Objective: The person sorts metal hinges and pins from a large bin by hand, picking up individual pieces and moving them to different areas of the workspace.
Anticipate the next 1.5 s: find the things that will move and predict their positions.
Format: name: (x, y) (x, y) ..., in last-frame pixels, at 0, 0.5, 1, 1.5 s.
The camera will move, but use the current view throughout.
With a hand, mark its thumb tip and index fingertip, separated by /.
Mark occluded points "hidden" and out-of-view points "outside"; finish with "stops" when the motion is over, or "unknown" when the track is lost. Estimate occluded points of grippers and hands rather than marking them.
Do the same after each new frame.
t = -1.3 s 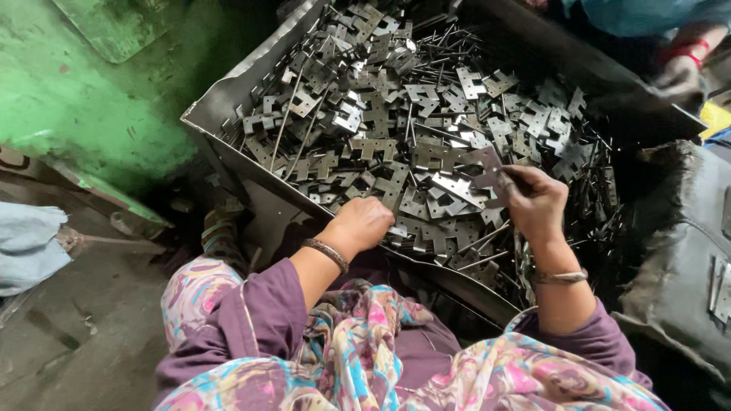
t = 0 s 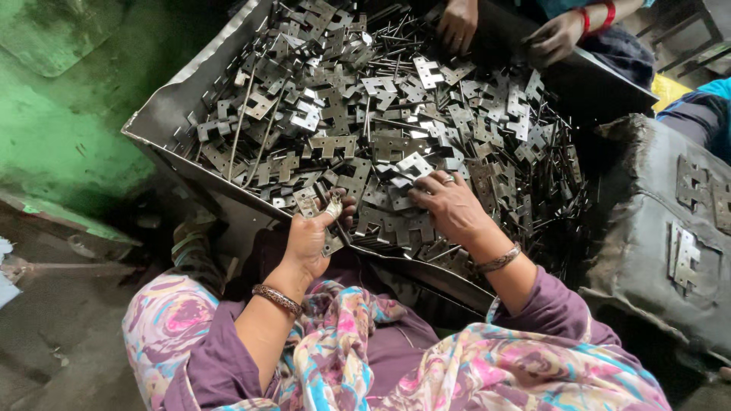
large steel butt hinge: (408, 180) (419, 170) stops
right hand: (435, 212)/(414, 192) (435, 197)/(435, 171) (414, 250)/(417, 210) (436, 235)/(427, 209)

